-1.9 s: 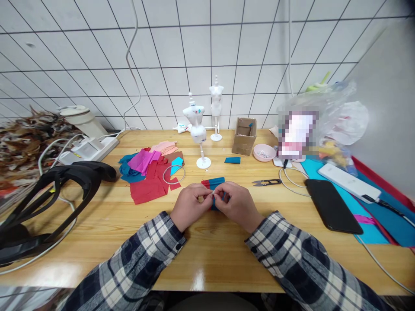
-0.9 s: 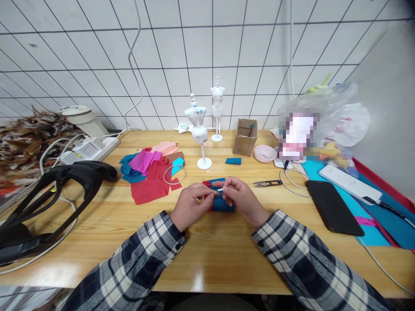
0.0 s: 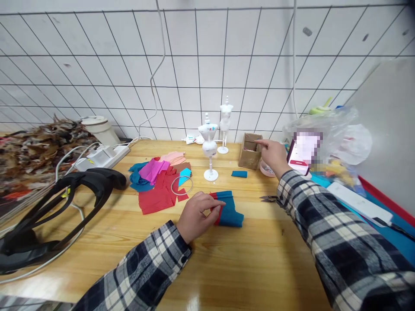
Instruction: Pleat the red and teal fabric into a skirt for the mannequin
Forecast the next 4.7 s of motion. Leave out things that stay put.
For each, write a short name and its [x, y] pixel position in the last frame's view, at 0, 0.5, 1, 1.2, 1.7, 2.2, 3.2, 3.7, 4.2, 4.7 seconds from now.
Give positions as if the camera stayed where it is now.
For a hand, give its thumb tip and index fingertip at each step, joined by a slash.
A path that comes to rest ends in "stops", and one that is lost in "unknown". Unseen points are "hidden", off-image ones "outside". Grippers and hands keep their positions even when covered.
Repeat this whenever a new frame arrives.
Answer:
red and teal fabric piece: [226, 210] [226, 210] [226, 210] [226, 210] [226, 210] [233, 210] [232, 213] [237, 214] [234, 213] [230, 213]
left hand: [219, 206]/[225, 206] [218, 205]/[224, 206] [222, 207]/[226, 209] [223, 206]/[227, 205] [231, 215]/[236, 200] [231, 199]/[223, 183] [224, 202]/[223, 196] [231, 202]/[230, 199] [231, 197]/[230, 200] [229, 195]/[228, 198]
right hand: [263, 145]/[255, 141] [228, 205]/[222, 203] [228, 203]/[227, 205] [229, 202]/[227, 203] [236, 198]/[231, 199] [249, 183]/[242, 174] [233, 206]/[239, 174] [235, 199]/[241, 172] [239, 195]/[240, 176] [238, 199]/[229, 193]

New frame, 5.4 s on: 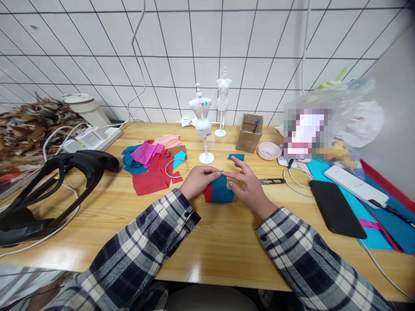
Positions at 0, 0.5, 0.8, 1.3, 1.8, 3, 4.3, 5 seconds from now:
red and teal fabric piece: [219, 190] [218, 196] [218, 201] [218, 201] [219, 199] [222, 198] [222, 204] [220, 194]
left hand: [223, 173]/[223, 176] [225, 179]/[224, 181] [226, 180]/[225, 183] [227, 180]/[226, 182] [218, 176]/[219, 177] [214, 176]/[218, 178] [222, 185]/[216, 183] [215, 179]/[216, 178]
right hand: [231, 182]/[222, 173] [235, 179]/[226, 179] [239, 174]/[232, 176] [228, 183]/[228, 180] [231, 181]/[229, 175] [232, 177]/[227, 178] [230, 185]/[230, 185] [227, 187]/[226, 169]

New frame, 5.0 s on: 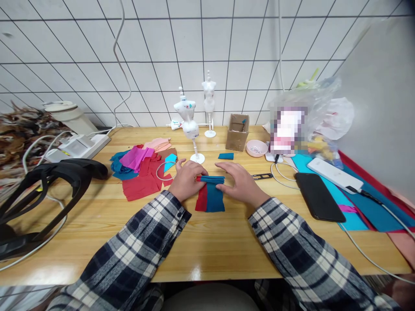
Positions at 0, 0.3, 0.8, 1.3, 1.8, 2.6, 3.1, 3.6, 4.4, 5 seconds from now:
red and teal fabric piece: [211, 194] [211, 193] [211, 172] [211, 180] [210, 180] [210, 181] [213, 182] [214, 183] [213, 181] [211, 179]
left hand: [205, 179]/[206, 178] [206, 178]/[206, 178] [188, 160]/[184, 149] [211, 198]/[209, 196] [208, 199]/[207, 198] [206, 195]/[204, 197] [206, 194]/[203, 194] [207, 195]/[202, 195] [207, 194]/[202, 184] [208, 190]/[209, 191]
right hand: [217, 186]/[215, 168] [219, 181]/[216, 176] [225, 174]/[223, 174] [220, 192]/[217, 192] [219, 197]/[214, 196] [219, 193]/[218, 196] [219, 194]/[218, 188] [220, 196]/[221, 196] [220, 198]/[218, 195] [220, 192]/[218, 190]

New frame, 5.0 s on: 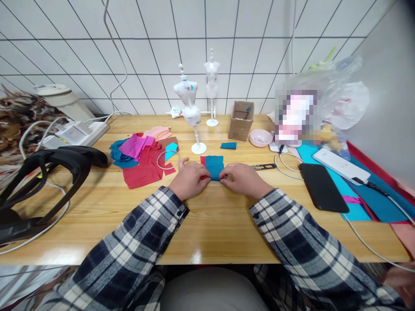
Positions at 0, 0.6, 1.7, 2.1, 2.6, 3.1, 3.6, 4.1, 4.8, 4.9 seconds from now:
red and teal fabric piece: [213, 168] [217, 186] [213, 193] [213, 194] [212, 195] [209, 199] [212, 182] [214, 167] stops
left hand: [209, 178]/[210, 180] [199, 161]/[201, 159] [204, 175]/[207, 175] [201, 178]/[210, 180] [214, 177]/[208, 176] [213, 183]/[208, 179] [212, 178]/[211, 170] [217, 184]/[215, 170] [210, 179]/[210, 179] [210, 178]/[210, 179]
right hand: [222, 181]/[219, 179] [226, 179]/[224, 179] [226, 177]/[222, 177] [231, 177]/[222, 179] [230, 174]/[223, 176] [224, 179]/[222, 180] [222, 171]/[219, 170] [222, 171]/[219, 171] [221, 180]/[216, 170] [219, 184]/[215, 173]

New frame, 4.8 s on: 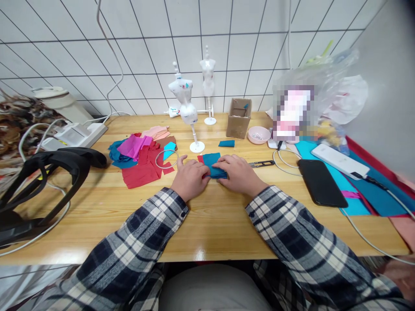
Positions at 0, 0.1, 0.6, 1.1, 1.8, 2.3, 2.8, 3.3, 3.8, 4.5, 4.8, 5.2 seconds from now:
red and teal fabric piece: [212, 166] [212, 165] [212, 165] [214, 166] [214, 166] [214, 163] [211, 163] [210, 163] [205, 168] [214, 179] [212, 175] [212, 179]
left hand: [208, 177]/[208, 177] [208, 176]/[208, 177] [209, 177]/[208, 176] [206, 172]/[209, 174] [209, 176]/[211, 178] [209, 174]/[211, 176] [208, 176]/[209, 178] [206, 173]/[207, 176] [207, 176]/[204, 154] [207, 174]/[204, 157] [212, 178]/[214, 159] [214, 177]/[213, 166]
right hand: [219, 178]/[214, 168] [217, 182]/[213, 171] [220, 175]/[219, 177] [223, 173]/[222, 175] [222, 174]/[222, 174] [219, 176]/[218, 176] [218, 174]/[216, 177] [216, 174]/[212, 174] [214, 172]/[214, 172] [219, 174]/[216, 175] [219, 168]/[216, 168] [220, 167]/[217, 167]

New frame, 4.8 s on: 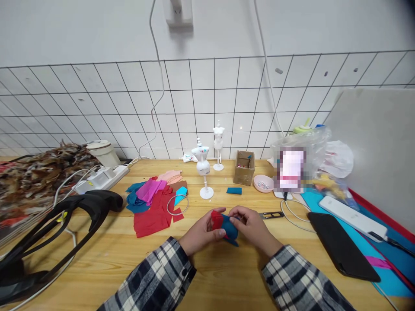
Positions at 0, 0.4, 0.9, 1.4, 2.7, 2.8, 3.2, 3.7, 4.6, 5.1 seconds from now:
left hand: [226, 233]/[226, 209] [228, 231]/[225, 217] [221, 216]/[221, 208] [222, 218]/[220, 217] [222, 222]/[220, 220] [221, 221]/[220, 219] [220, 217]/[220, 218] [219, 218]/[221, 211] [217, 215]/[219, 216] [217, 216]/[217, 217]
right hand: [231, 220]/[228, 220] [232, 218]/[229, 218] [230, 221]/[226, 222] [229, 217]/[226, 217] [237, 221]/[231, 222] [237, 221]/[231, 217] [235, 222]/[231, 202] [237, 218]/[234, 204] [238, 220]/[235, 221] [232, 222]/[230, 207]

